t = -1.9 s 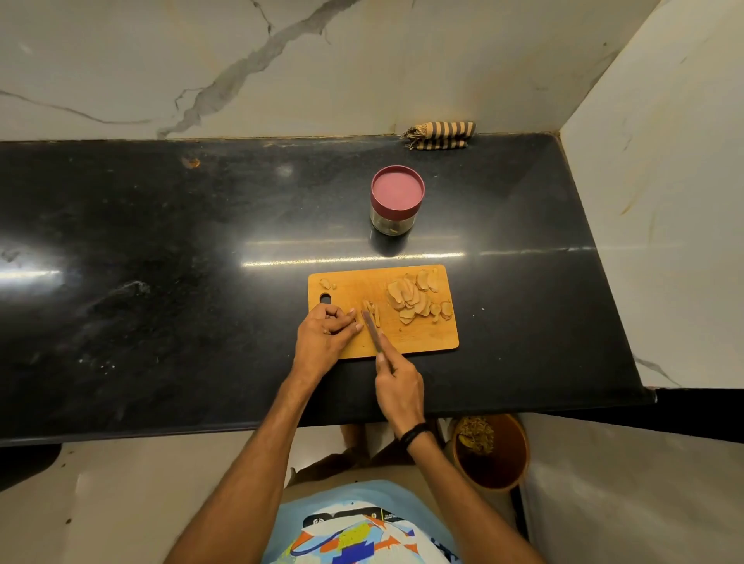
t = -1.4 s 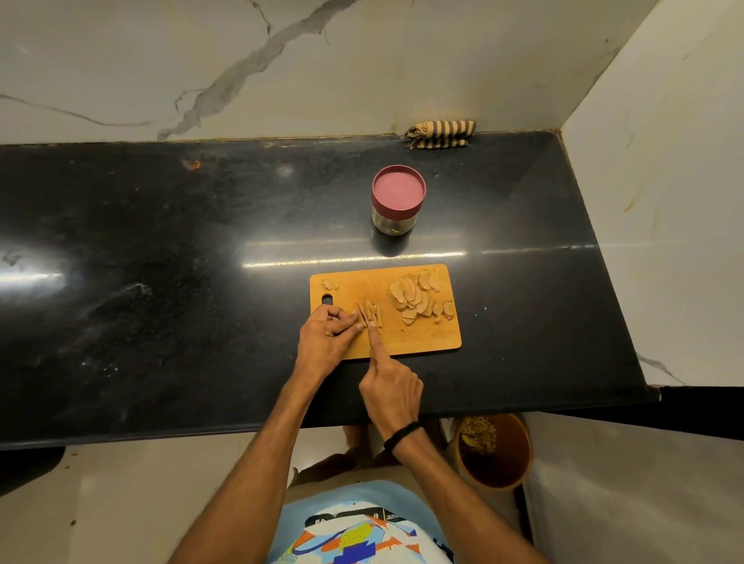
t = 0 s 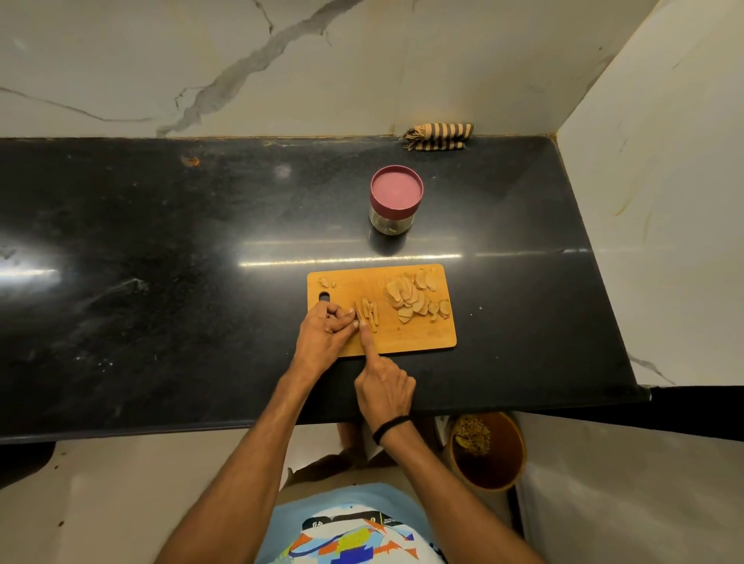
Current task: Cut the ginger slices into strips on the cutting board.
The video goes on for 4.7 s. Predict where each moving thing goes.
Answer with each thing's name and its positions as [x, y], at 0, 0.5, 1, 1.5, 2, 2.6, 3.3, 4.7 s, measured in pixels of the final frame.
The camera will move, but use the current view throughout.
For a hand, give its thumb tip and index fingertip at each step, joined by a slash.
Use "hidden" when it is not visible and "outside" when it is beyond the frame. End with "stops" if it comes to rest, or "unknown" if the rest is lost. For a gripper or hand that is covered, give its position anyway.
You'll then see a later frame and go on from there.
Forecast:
small knife with green handle: [365, 330] [376, 345] [393, 329] [376, 331] [382, 328] [386, 327] [365, 338] [413, 329]
bunch of thin ginger strips: [369, 313] [369, 313] [369, 313] [361, 318] [355, 320] [352, 311] [347, 313] hidden
left hand: [356, 319]/[350, 321] [357, 322]/[351, 308] [342, 322]/[334, 302] [344, 327]/[336, 300] [373, 350]/[337, 285] [360, 322]/[356, 292] [337, 322]/[339, 299] [368, 309]/[370, 306]
right hand: [373, 372]/[373, 324] [383, 365]/[384, 338] [392, 362]/[406, 322] [374, 373]/[388, 329] [378, 362]/[391, 326] [383, 353]/[396, 323] [362, 375]/[372, 336] [406, 348]/[421, 320]

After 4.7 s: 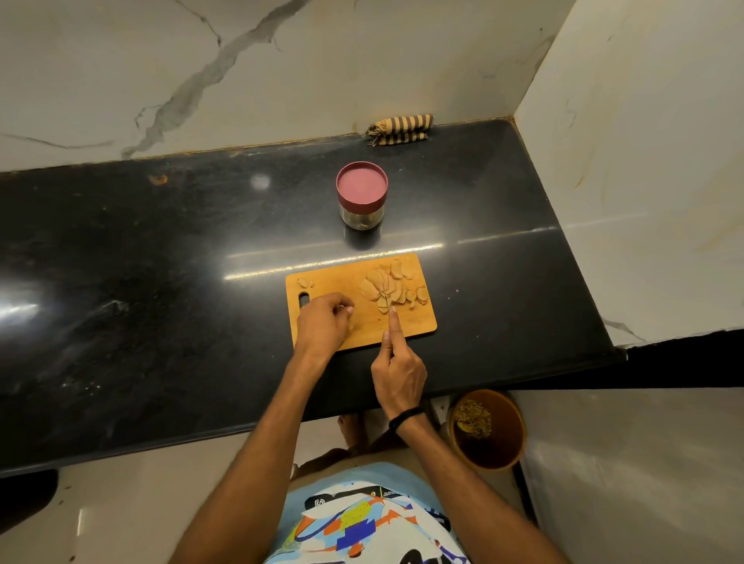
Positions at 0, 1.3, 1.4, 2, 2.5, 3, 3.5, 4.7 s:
small knife with green handle: [392, 317] [367, 330] [367, 330] [367, 344] [367, 327] [364, 329] [373, 347] [368, 350]
left hand: [347, 304]/[349, 301] [352, 318]/[344, 306] [351, 317]/[344, 306] [351, 310]/[340, 316] [353, 318]/[342, 303] [349, 318]/[343, 304] [352, 317]/[338, 297] [350, 313]/[342, 308]
right hand: [387, 337]/[399, 309] [371, 353]/[376, 321] [371, 354]/[375, 322] [380, 389]/[377, 342] [377, 365]/[376, 324] [370, 357]/[373, 322] [382, 366]/[381, 349] [378, 399]/[377, 351]

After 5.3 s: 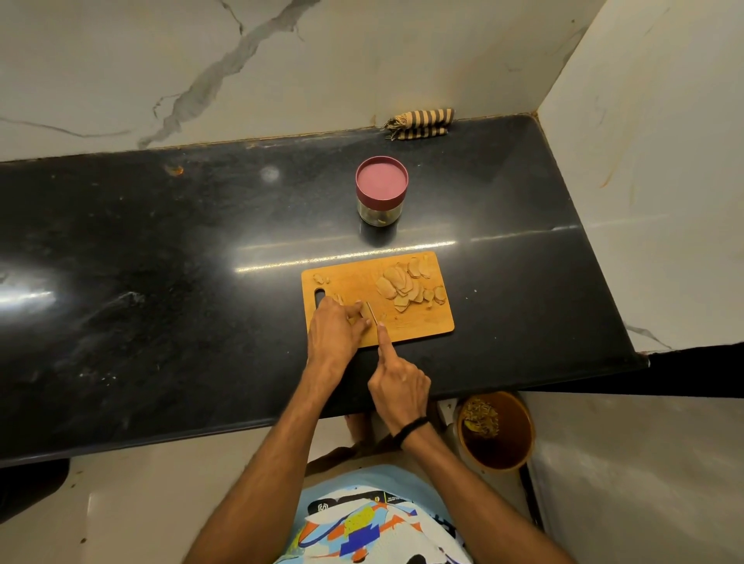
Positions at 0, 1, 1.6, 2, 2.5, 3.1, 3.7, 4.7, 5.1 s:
small knife with green handle: [380, 329] [383, 335] [373, 325] [380, 344] [378, 327] [385, 336] [388, 344] [372, 326] [379, 345]
left hand: [367, 317]/[356, 300] [367, 317]/[355, 297] [364, 316]/[360, 303] [363, 307]/[350, 315] [366, 317]/[354, 300] [368, 320]/[353, 299] [368, 320]/[354, 299] [363, 315]/[359, 306] [365, 314]/[355, 308]
right hand: [383, 363]/[388, 325] [383, 364]/[388, 332] [379, 356]/[380, 320] [391, 385]/[388, 339] [389, 365]/[386, 322] [385, 367]/[388, 332] [391, 379]/[394, 344] [381, 355]/[379, 318] [393, 388]/[387, 341]

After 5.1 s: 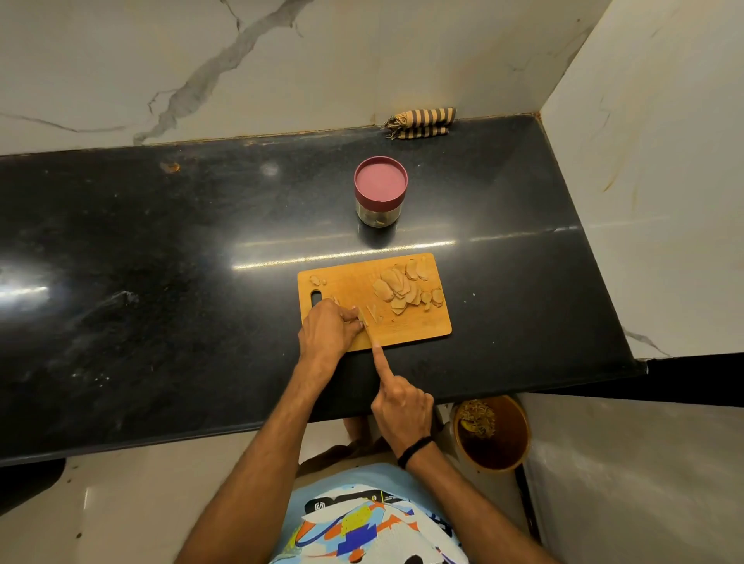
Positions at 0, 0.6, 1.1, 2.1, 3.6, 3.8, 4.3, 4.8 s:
small knife with green handle: [375, 348] [373, 332] [371, 332] [372, 339] [382, 342] [382, 342] [400, 338] [365, 341]
left hand: [362, 317]/[352, 310] [361, 318]/[354, 312] [358, 316]/[353, 312] [361, 315]/[353, 315] [359, 317]/[354, 311] [357, 316]/[349, 317] [341, 318]/[336, 314] [323, 324]/[317, 299]
right hand: [389, 391]/[383, 344] [388, 371]/[384, 326] [375, 364]/[377, 328] [383, 381]/[380, 336] [390, 369]/[391, 341] [391, 367]/[392, 341] [400, 361]/[408, 333] [361, 375]/[370, 340]

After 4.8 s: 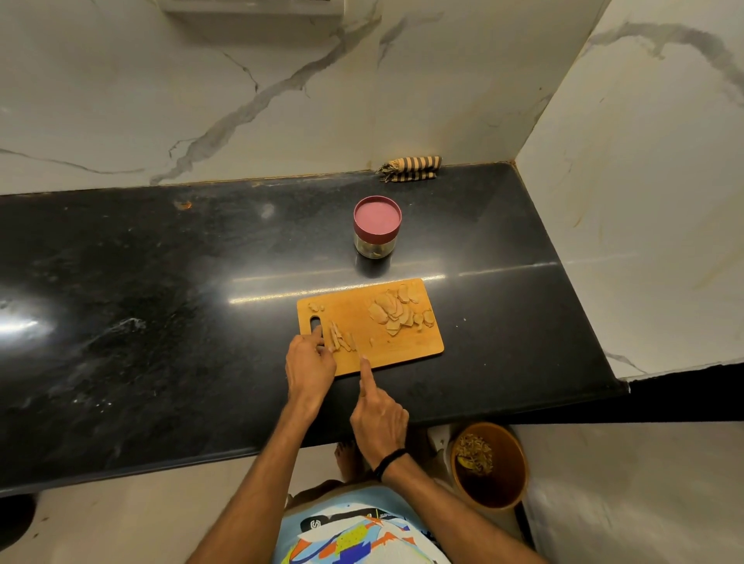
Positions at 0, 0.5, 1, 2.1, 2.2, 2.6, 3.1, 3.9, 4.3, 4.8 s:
small knife with green handle: [364, 364] [369, 363] [357, 371] [403, 361] [406, 361] [405, 361] [408, 362] [406, 363] [396, 360] [378, 342]
oval ginger slice: hidden hidden hidden [378, 312] [379, 311] [378, 313] [375, 324] [376, 343] [373, 338] [366, 331]
left hand: [324, 348]/[319, 324] [327, 344]/[326, 322] [330, 346]/[326, 324] [382, 310]/[366, 296] [383, 311]/[368, 298] [381, 314]/[368, 296] [375, 315]/[366, 316] [366, 330]/[350, 327] [378, 346]/[365, 316] [366, 335]/[357, 314]
right hand: [360, 398]/[369, 362] [367, 399]/[375, 361] [355, 419]/[365, 370] [399, 387]/[413, 359] [402, 388]/[415, 359] [403, 387]/[414, 359] [404, 386]/[416, 357] [404, 386]/[416, 358] [396, 382]/[404, 354] [383, 369]/[390, 335]

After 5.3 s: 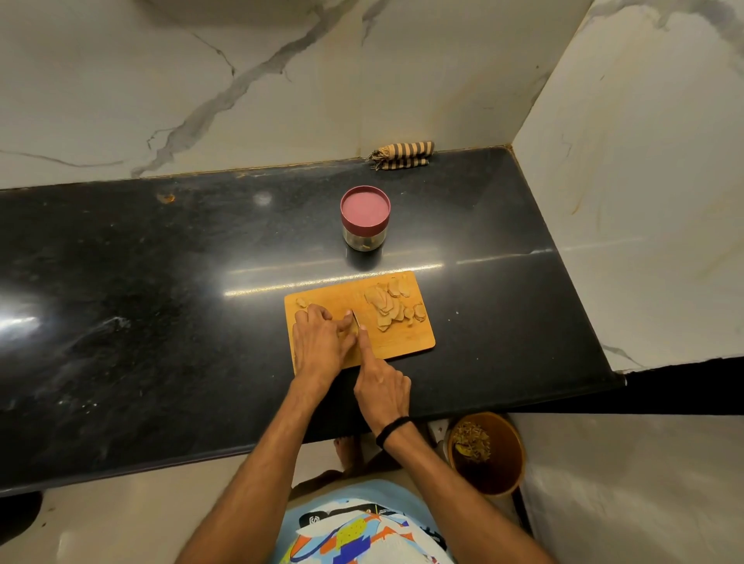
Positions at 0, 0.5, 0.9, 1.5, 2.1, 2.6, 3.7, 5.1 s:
small knife with green handle: [362, 335] [363, 355] [367, 345] [365, 338] [358, 336] [363, 352] [365, 335] [353, 335]
right hand: [370, 372]/[372, 329] [377, 413]/[372, 358] [380, 387]/[375, 339] [371, 373]/[374, 333] [368, 372]/[368, 329] [375, 396]/[370, 347] [372, 374]/[375, 332] [358, 373]/[364, 330]

